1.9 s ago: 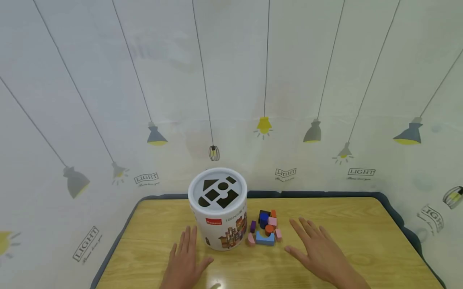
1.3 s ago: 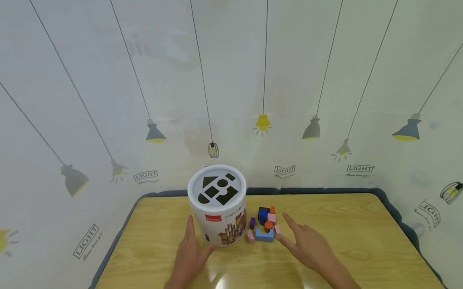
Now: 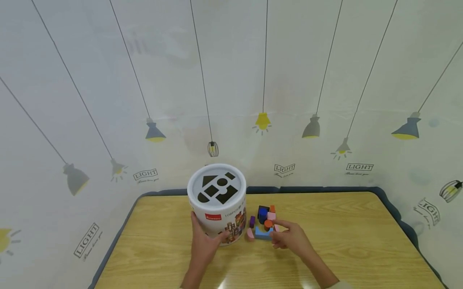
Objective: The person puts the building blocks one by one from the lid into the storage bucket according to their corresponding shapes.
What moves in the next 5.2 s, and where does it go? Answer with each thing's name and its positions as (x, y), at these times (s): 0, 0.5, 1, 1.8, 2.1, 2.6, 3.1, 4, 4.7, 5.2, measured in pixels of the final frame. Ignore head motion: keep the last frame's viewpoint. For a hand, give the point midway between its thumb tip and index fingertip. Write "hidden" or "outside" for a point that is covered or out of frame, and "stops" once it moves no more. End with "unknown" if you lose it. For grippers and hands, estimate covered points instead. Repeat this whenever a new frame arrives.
light blue arch block: (263, 234) (263, 234) (263, 234) (262, 234) (262, 235) (262, 234) (260, 221) (249, 203) (233, 196) (226, 196)
right hand: (270, 223) (265, 225) (263, 228) (261, 231) (261, 232) (262, 230) (261, 217) (251, 200) (237, 193) (232, 193)

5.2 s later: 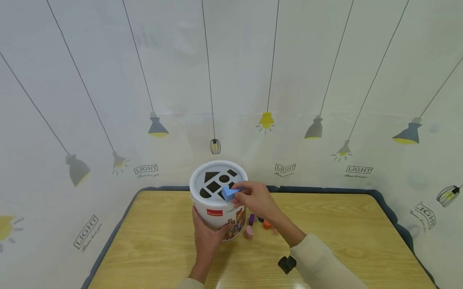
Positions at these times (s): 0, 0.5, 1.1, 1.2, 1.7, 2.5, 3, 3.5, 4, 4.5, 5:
right hand: (234, 190) (230, 188) (230, 187) (229, 188) (229, 189) (236, 184) (243, 180) (257, 187) (257, 201) (255, 211) (249, 219)

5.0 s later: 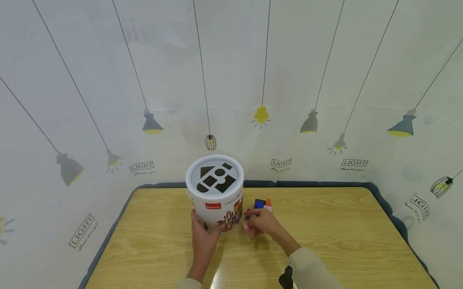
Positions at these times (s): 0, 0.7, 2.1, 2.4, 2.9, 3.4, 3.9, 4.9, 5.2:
pink semicircle block: (245, 226) (246, 226) (246, 225) (246, 225) (245, 218) (244, 210) (240, 201) (227, 192) (220, 190)
right hand: (246, 215) (245, 221) (244, 222) (244, 221) (243, 215) (240, 206) (237, 198) (226, 189) (220, 186)

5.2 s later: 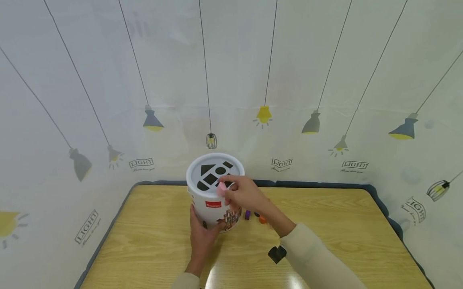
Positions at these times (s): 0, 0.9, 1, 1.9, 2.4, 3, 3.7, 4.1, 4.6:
pink semicircle block: (221, 189) (206, 184) (204, 183) (200, 183) (201, 182) hidden hidden hidden hidden
right hand: (221, 185) (207, 180) (205, 181) (199, 178) (200, 179) (204, 177) (225, 168) (236, 168) (244, 167)

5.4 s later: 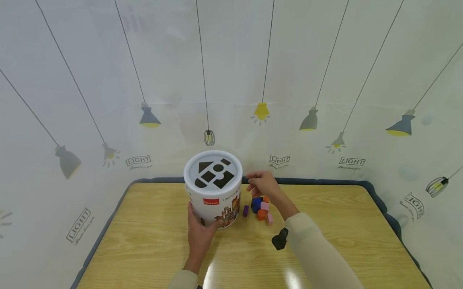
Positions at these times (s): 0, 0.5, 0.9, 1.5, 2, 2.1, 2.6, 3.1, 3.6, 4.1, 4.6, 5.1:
dark blue cylinder block: (256, 205) (256, 205) (256, 205) (256, 205) (256, 203) (256, 203) (255, 203) (253, 197) (253, 190) (253, 183) (251, 179) (247, 173)
right hand: (247, 177) (249, 184) (251, 188) (253, 195) (255, 197) (254, 197) (254, 198) (251, 191) (251, 185) (250, 178) (248, 176) (244, 171)

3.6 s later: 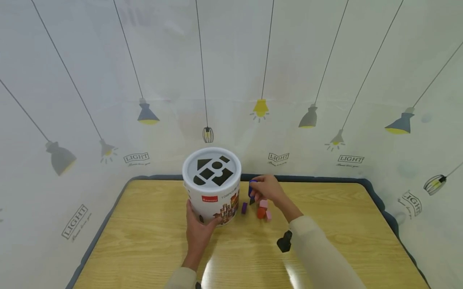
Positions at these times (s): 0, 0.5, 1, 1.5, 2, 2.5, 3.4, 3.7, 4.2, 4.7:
dark blue cylinder block: (252, 188) (252, 181) (250, 176) (246, 171) (243, 167) (236, 164) (229, 162) (225, 161) (217, 160) (216, 162)
right hand: (250, 183) (249, 176) (247, 174) (243, 168) (240, 164) (234, 159) (227, 158) (223, 157) (217, 157) (217, 157)

